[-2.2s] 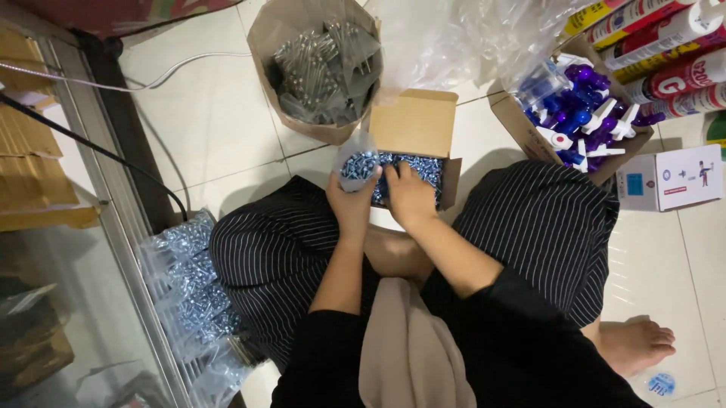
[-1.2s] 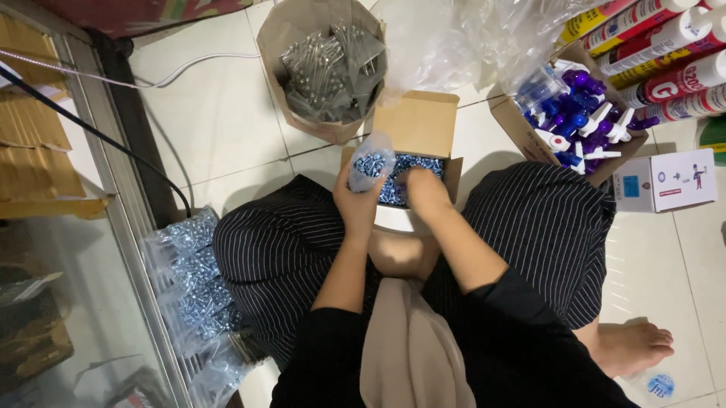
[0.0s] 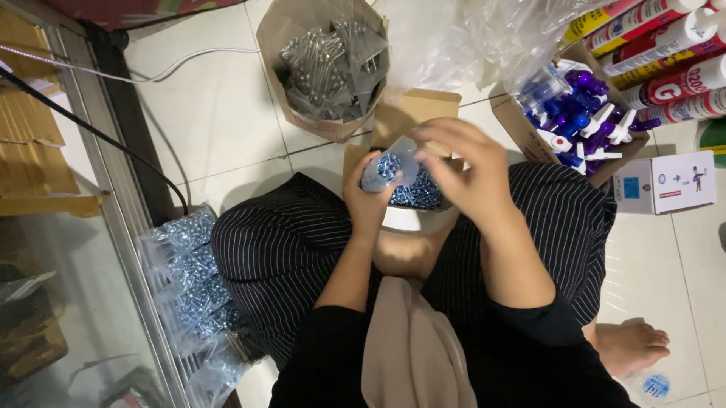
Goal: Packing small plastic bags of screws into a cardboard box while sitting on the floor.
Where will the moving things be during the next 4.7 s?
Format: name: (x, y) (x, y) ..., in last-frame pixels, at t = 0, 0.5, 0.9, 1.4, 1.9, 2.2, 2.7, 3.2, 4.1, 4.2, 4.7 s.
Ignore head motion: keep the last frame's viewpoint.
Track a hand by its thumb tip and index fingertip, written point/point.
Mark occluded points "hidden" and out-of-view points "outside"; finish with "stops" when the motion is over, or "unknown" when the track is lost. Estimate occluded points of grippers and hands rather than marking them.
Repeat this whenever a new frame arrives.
small plastic bag of blue screws: (389, 168) (365, 161) (385, 170) (392, 173) (380, 167) (381, 169) (389, 169) (386, 171) (364, 168) (363, 168) (385, 170)
left hand: (403, 175)/(377, 151) (402, 168)/(359, 150) (398, 180)/(371, 153) (404, 181)/(380, 151) (393, 173)/(369, 150) (398, 175)/(371, 150) (401, 179)/(378, 153) (398, 180)/(379, 152) (389, 174)/(359, 158) (390, 175)/(359, 161) (394, 181)/(371, 152)
right hand: (414, 153)/(413, 134) (401, 178)/(400, 179) (407, 178)/(400, 169) (413, 163)/(404, 155) (399, 198)/(408, 173) (400, 179)/(410, 176) (440, 160)/(435, 145) (402, 170)/(395, 154) (393, 191)/(392, 197) (392, 189)/(390, 196) (415, 170)/(419, 162)

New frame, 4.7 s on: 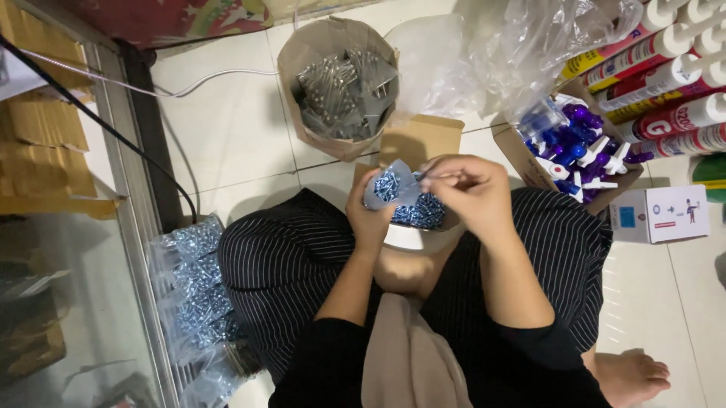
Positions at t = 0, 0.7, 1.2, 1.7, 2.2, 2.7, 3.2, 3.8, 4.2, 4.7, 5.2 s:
small plastic bag of blue screws: (390, 186) (376, 184) (376, 185) (377, 187) (385, 188) (396, 195) (397, 192) (376, 181) (376, 184) (377, 191) (372, 192)
left hand: (399, 197)/(378, 169) (394, 190)/(369, 169) (394, 191)/(363, 171) (394, 195)/(366, 175) (398, 198)/(373, 175) (406, 205)/(390, 172) (414, 195)/(392, 166) (394, 184)/(369, 163) (402, 187)/(367, 168) (391, 203)/(360, 187) (395, 204)/(371, 185)
right hand: (420, 184)/(424, 176) (390, 210)/(391, 176) (392, 212)/(397, 202) (393, 220)/(396, 208) (425, 186)/(421, 173) (412, 187)/(415, 188) (415, 175)/(418, 179) (407, 204)/(405, 195) (397, 199)/(398, 197) (439, 181)/(442, 167) (426, 229)/(423, 227)

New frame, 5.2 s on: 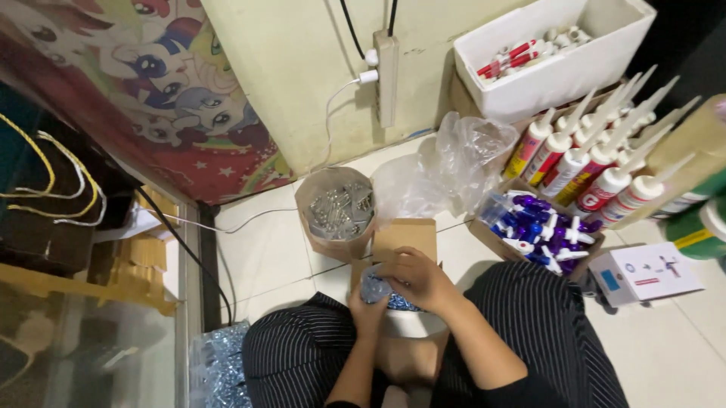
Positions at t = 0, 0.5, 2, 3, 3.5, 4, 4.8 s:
left hand: (394, 293)/(372, 279) (396, 287)/(365, 275) (391, 285)/(366, 270) (386, 281)/(362, 266) (381, 280)/(359, 272) (388, 285)/(362, 270) (381, 281)/(360, 277)
right hand: (383, 278)/(378, 275) (405, 259)/(402, 260) (392, 252)/(388, 244) (400, 254)/(400, 249) (404, 289)/(400, 289) (389, 250)/(390, 250) (385, 292)/(390, 285)

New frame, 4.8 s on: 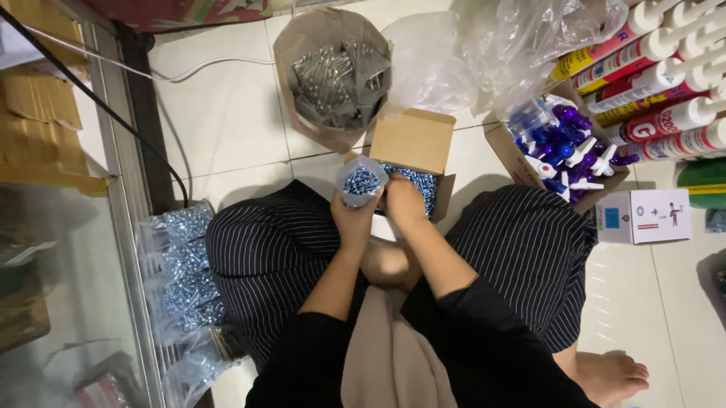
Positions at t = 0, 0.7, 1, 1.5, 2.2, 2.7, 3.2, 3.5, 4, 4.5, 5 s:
small plastic bag of blue screws: (361, 181) (366, 178) (363, 177) (383, 178) (332, 67) (339, 69) (331, 33) (330, 35) (340, 38) (346, 115) (361, 114)
left hand: (385, 190)/(359, 180) (384, 186)/(352, 167) (385, 187)/(354, 171) (390, 196)/(359, 166) (320, 162)/(303, 143) (332, 154)/(330, 139) (346, 154)/(337, 138) (349, 153)/(342, 137) (351, 153)/(345, 137) (341, 154)/(327, 138) (366, 154)/(334, 113)
right hand: (382, 198)/(388, 190) (381, 202)/(384, 196) (390, 204)/(387, 196) (362, 210)/(375, 148) (307, 38)/(317, 43) (319, 91)/(327, 95) (338, 6)/(334, 7) (348, 23)/(339, 14) (360, 9)/(350, 7) (350, 94)/(341, 87) (392, 88)/(385, 78)

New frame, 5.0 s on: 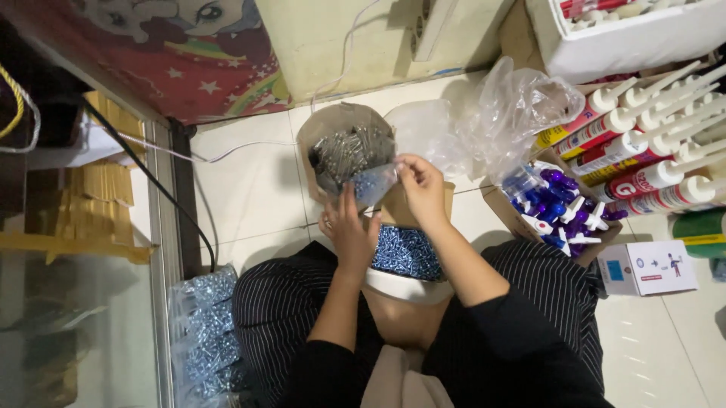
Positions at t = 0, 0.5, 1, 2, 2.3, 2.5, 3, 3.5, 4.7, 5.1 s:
small clear plastic bag: hidden hidden hidden hidden hidden (436, 164) (457, 196) (409, 232) stops
left hand: (379, 217)/(351, 185) (376, 203)/(356, 176) (390, 224)/(387, 217) (404, 249)/(401, 237) (402, 252)/(400, 237) (396, 251)/(395, 234) (398, 237)/(396, 226) (387, 234)/(380, 224) (411, 245)/(396, 222) (406, 249)/(406, 247)
right hand: (399, 165)/(394, 157) (429, 175)/(425, 162) (464, 169)/(453, 161) (448, 174)/(445, 148) (441, 173)/(438, 171) (443, 159)/(445, 160) (470, 186)/(465, 184) (413, 248)/(424, 216) (422, 241)/(420, 227) (428, 233)/(427, 226)

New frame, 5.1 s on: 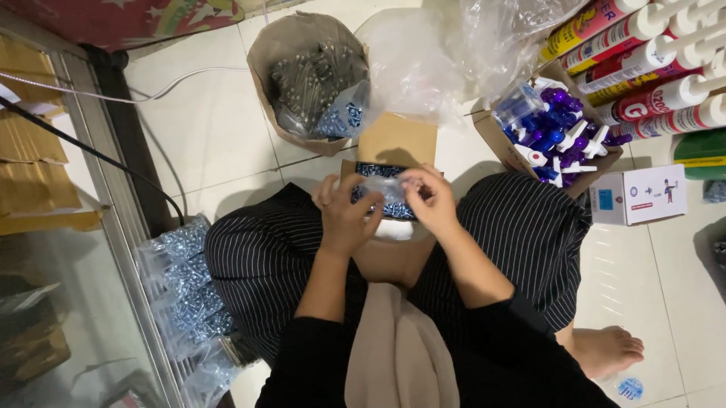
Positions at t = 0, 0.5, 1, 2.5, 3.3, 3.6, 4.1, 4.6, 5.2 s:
small clear plastic bag: (383, 189) (377, 190) (374, 186) (369, 187) (367, 190) (369, 194) (367, 196) (376, 194) (368, 186)
left hand: (379, 203)/(379, 202) (369, 189)/(364, 200) (359, 190)/(367, 182) (357, 193)/(365, 192) (353, 197)/(362, 181) (355, 198)/(358, 177) (357, 200)/(356, 178) (365, 200)/(366, 177) (357, 199)/(359, 174)
right hand: (403, 184)/(401, 176) (398, 202)/(397, 191) (393, 201)/(392, 198) (397, 198)/(395, 193) (396, 203)/(391, 193) (389, 202)/(392, 194) (392, 210)/(394, 198) (384, 194)/(375, 185) (393, 193)/(388, 181)

